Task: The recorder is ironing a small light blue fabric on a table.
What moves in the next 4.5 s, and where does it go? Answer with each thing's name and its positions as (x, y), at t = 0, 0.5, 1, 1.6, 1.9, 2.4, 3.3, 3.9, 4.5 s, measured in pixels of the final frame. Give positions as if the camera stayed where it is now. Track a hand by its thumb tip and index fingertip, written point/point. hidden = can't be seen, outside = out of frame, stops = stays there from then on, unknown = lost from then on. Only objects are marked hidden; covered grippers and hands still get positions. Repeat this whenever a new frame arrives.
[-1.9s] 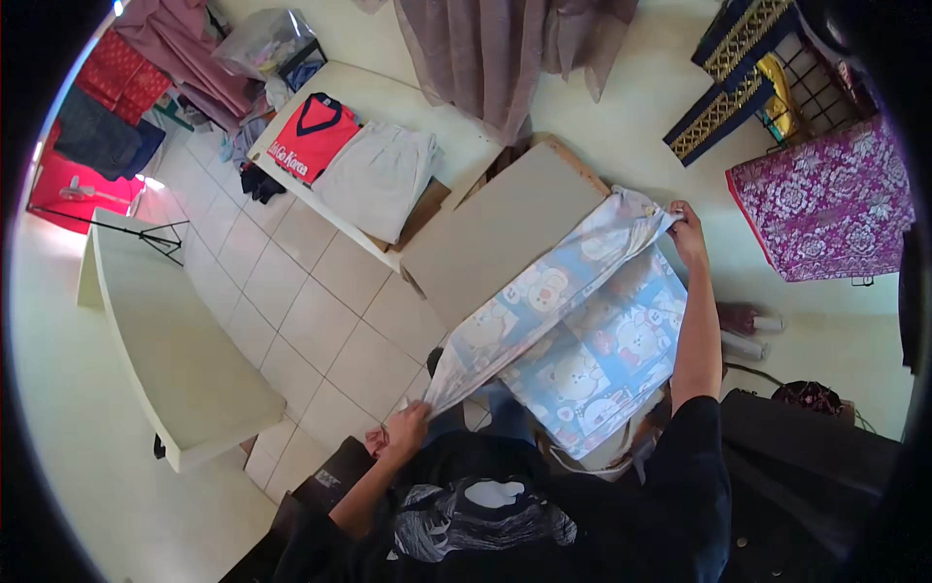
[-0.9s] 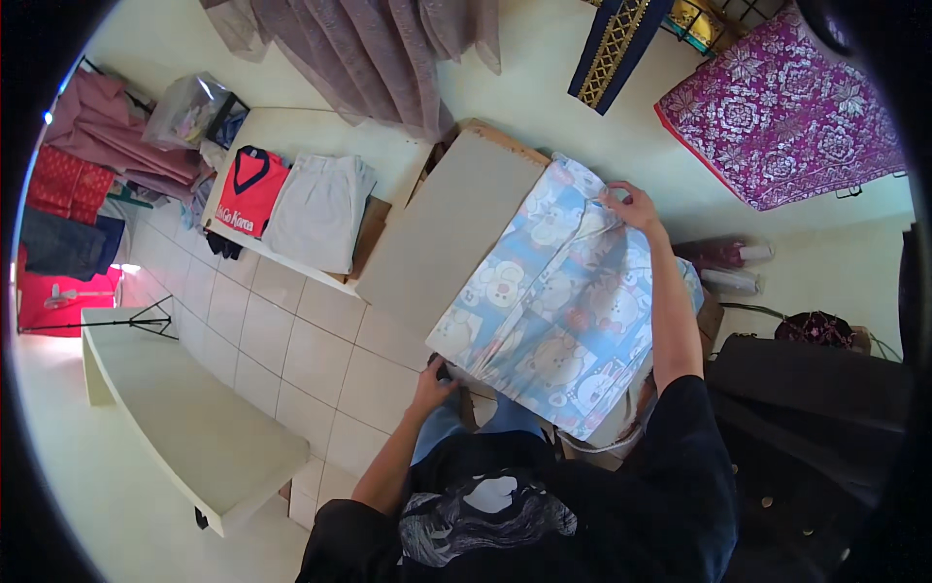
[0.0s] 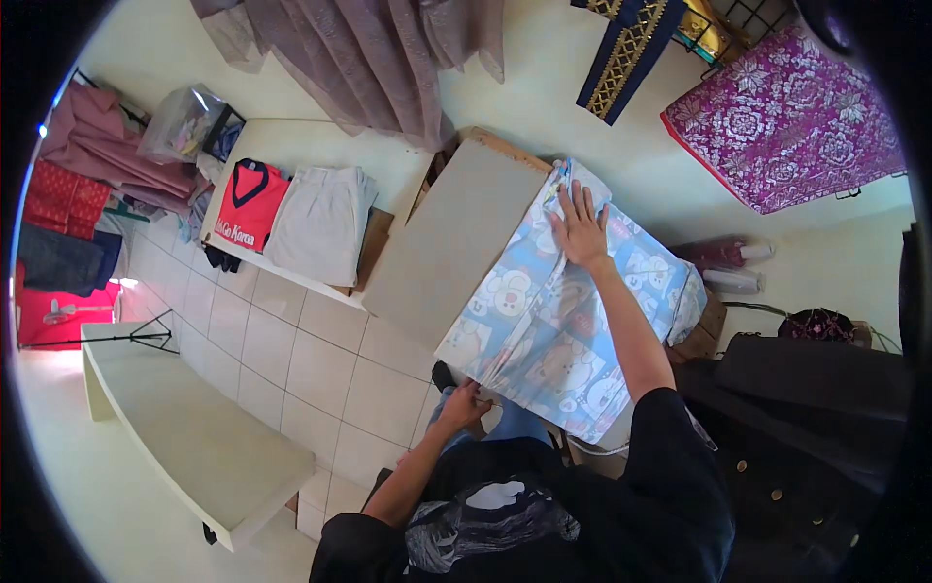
light blue cartoon-print shirt: (565, 306) (579, 301) (579, 301) (579, 300) (582, 298) (586, 301) (579, 302) (567, 311) (570, 301)
clothes iron: hidden (683, 427) (683, 427) (683, 427) (683, 427) (683, 427) (684, 428) (619, 270) (585, 233)
left hand: (491, 404)/(485, 381) (529, 242)/(525, 240) (539, 203)/(532, 201) (536, 197)/(530, 197) (565, 213)/(573, 186) (553, 220)/(561, 183) (528, 206)/(518, 205) (537, 218)/(527, 212) (536, 220)/(527, 212)
right hand: (554, 220)/(564, 189) (591, 236)/(592, 227) (578, 225)/(584, 211) (581, 230)/(590, 210) (572, 226)/(587, 200) (583, 249)/(601, 227) (669, 429)/(668, 428) (618, 292)/(631, 291) (586, 247)/(601, 244)

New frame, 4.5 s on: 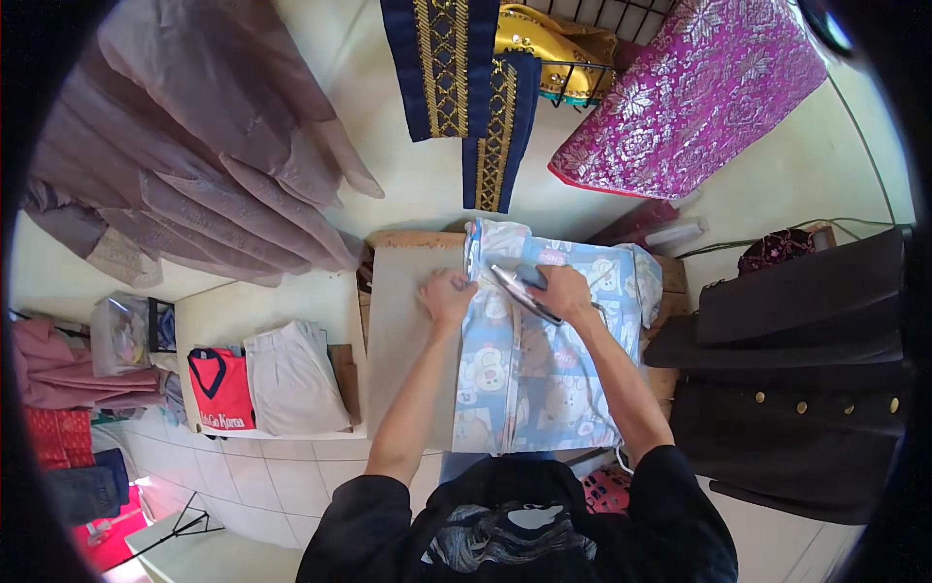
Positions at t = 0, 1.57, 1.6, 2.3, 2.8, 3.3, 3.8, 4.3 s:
clothes iron: (526, 290) (540, 278) (539, 275) (538, 278) (534, 274) (523, 283) (518, 272) (516, 263)
left hand: (476, 287)/(465, 284) (474, 300)/(488, 288) (475, 299)/(489, 287) (480, 253)/(486, 236) (475, 295)/(486, 239) (471, 296)/(483, 229) (467, 296)/(479, 229) (466, 297)/(475, 225)
right hand: (532, 292)/(544, 280) (547, 283)/(560, 273) (545, 280)/(558, 270) (545, 285)/(554, 274) (540, 279)/(549, 266) (530, 291)/(537, 279) (523, 281)/(531, 268) (515, 270)/(526, 259)

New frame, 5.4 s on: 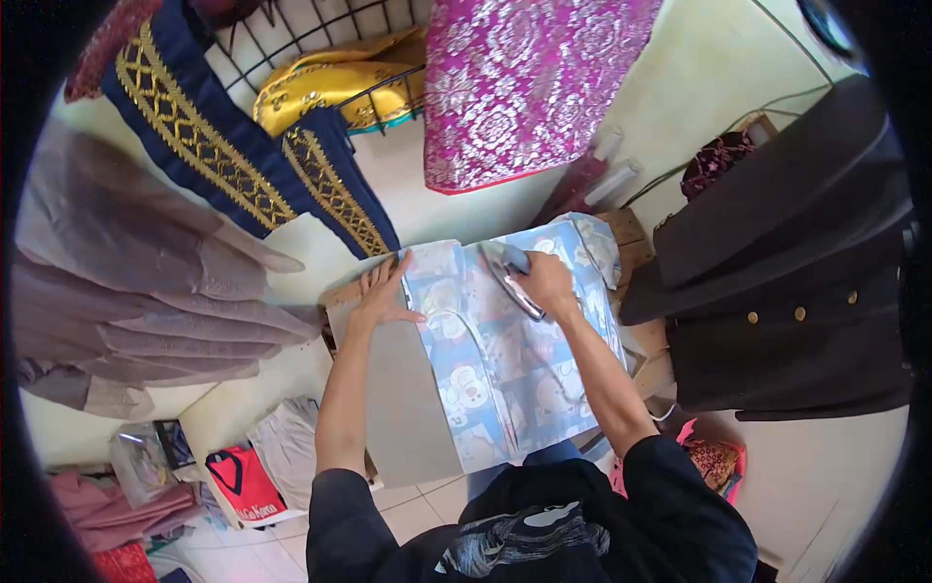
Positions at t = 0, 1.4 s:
clothes iron: (511, 275) (685, 328)
left hand: (420, 325)/(406, 253) (545, 442)/(529, 431)
right hand: (515, 276)/(526, 267) (682, 336)/(678, 333)

